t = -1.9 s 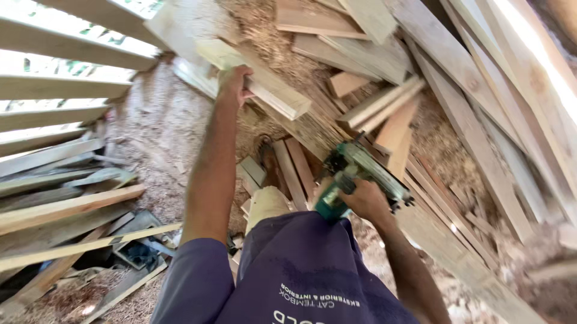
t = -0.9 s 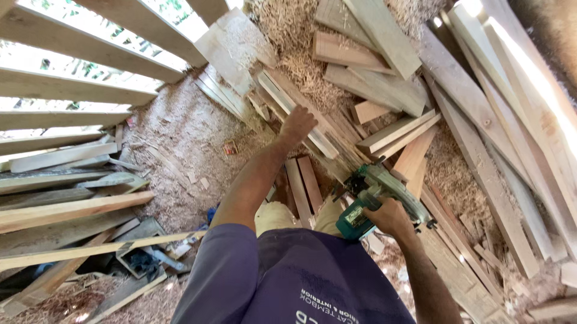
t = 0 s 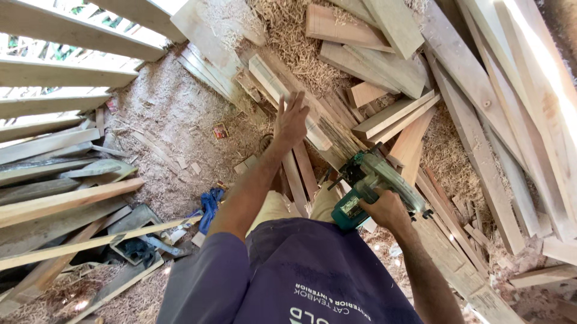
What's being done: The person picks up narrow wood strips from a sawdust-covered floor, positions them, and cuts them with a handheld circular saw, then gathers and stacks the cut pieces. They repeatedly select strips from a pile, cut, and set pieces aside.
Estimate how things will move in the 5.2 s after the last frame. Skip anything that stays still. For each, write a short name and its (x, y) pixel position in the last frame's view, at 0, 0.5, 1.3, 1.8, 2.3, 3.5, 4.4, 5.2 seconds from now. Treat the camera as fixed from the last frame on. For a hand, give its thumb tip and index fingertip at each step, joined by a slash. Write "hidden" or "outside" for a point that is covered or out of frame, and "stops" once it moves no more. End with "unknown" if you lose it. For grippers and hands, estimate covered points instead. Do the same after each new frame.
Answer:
green circular saw: (373, 187) (374, 186) (358, 177) (337, 166) (338, 164) (334, 157) (321, 144) (313, 138)
short pale wood strip: (289, 102) (284, 100) (280, 86) (282, 78) (283, 76) (290, 74) (287, 69) (289, 68)
left hand: (301, 118)/(307, 109) (302, 115)/(276, 91) (288, 87)/(264, 63) (308, 124)/(285, 98) (312, 140)/(296, 100) (312, 129)/(304, 95) (300, 119)/(302, 96) (294, 112)/(297, 88)
right hand: (361, 202)/(371, 199) (361, 203)/(372, 197) (354, 201)/(362, 199) (334, 192)/(343, 189) (339, 188)/(347, 184) (337, 176)/(346, 176) (326, 164)/(337, 167) (317, 155)/(324, 157)

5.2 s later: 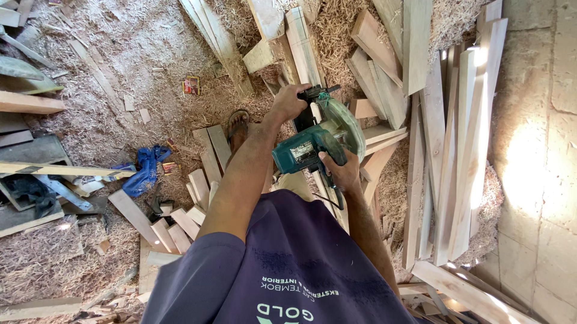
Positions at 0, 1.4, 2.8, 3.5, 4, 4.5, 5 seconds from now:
green circular saw: (322, 137) (339, 189) (326, 173) (320, 171) (318, 180) (325, 181) (324, 184)
short pale wood strip: (306, 61) (296, 78) (291, 103) (420, 51) stops
left hand: (304, 105)/(313, 85) (307, 76)/(296, 76) (288, 96)/(281, 90) (332, 95)/(316, 82) (272, 43)/(255, 6) (258, 28)/(259, 5) (269, 29)/outside
right hand: (321, 153)/(324, 158) (328, 204)/(332, 204) (313, 193)/(315, 187) (304, 193)/(305, 186) (305, 206)/(309, 199) (316, 207)/(320, 206) (312, 208)/(317, 201)

